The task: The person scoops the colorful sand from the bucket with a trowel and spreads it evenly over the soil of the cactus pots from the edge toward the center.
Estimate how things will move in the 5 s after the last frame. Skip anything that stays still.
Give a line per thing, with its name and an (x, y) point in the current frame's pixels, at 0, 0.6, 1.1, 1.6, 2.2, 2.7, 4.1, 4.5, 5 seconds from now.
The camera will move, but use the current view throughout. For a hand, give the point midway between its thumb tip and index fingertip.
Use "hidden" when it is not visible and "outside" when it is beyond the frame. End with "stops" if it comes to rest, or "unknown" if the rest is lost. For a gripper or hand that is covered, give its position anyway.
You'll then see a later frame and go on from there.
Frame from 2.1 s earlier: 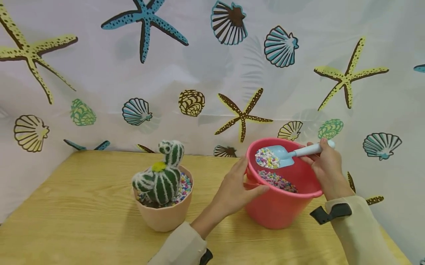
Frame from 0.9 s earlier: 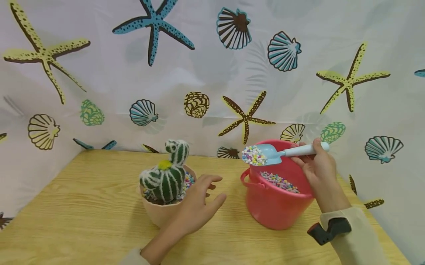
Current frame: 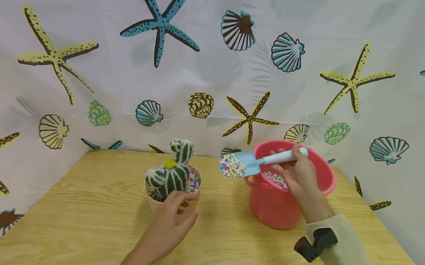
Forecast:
light blue trowel: (260, 162) (247, 163) (240, 163) (234, 163) (231, 162) (231, 161) (221, 162) (220, 162) (217, 160)
left hand: (191, 197) (156, 192) (147, 182) (158, 180) (155, 182) (157, 181) (152, 185) stops
right hand: (275, 142) (263, 144) (255, 143) (247, 142) (244, 144) (243, 142) (228, 140) (224, 137) (217, 132)

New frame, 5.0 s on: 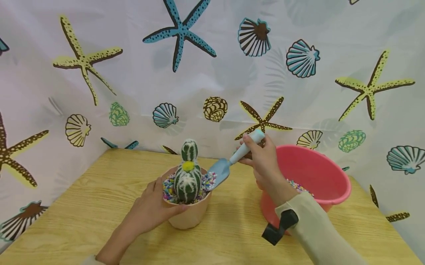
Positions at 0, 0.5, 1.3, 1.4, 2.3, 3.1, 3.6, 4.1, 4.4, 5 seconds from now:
light blue trowel: (230, 162) (229, 158) (226, 161) (228, 158) (242, 157) (258, 155) (299, 149) (314, 158) (314, 163) (321, 170)
left hand: (169, 183) (167, 184) (168, 182) (167, 182) (174, 181) (168, 192) (195, 207) (231, 190) (243, 176) (262, 169)
right hand: (231, 134) (228, 131) (226, 134) (226, 133) (242, 129) (264, 129) (308, 126) (319, 134) (312, 139) (302, 148)

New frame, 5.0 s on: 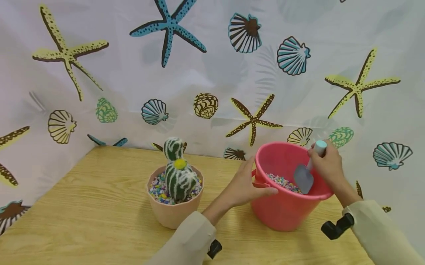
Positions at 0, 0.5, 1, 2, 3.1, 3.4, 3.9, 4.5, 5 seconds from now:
light blue trowel: (309, 167) (301, 168) (297, 167) (290, 166) (300, 162) (300, 161) (299, 159) (293, 156) (283, 156)
left hand: (252, 166) (255, 165) (254, 165) (255, 167) (252, 165) (252, 165) (251, 166) (239, 170) (227, 178)

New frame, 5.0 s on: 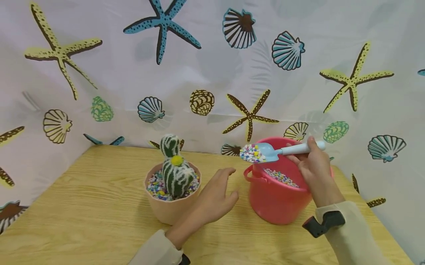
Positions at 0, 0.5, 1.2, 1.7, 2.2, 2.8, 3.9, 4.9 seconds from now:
light blue trowel: (279, 152) (265, 154) (248, 159) (240, 158) (234, 160) (230, 163) (222, 165) (218, 159)
left hand: (223, 174) (211, 185) (182, 196) (150, 179) (161, 177) stops
right hand: (289, 135) (278, 137) (261, 140) (251, 139) (244, 141) (240, 142) (227, 142) (215, 130)

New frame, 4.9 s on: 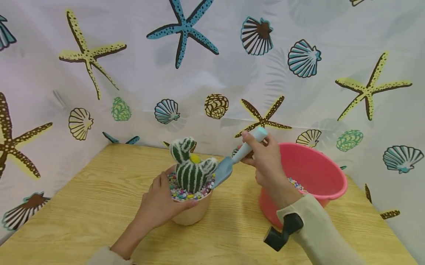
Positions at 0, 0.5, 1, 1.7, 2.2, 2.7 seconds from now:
light blue trowel: (233, 160) (228, 162) (235, 158) (282, 150) (318, 152) (324, 168)
right hand: (231, 133) (226, 135) (235, 130) (284, 122) (324, 128) (325, 141)

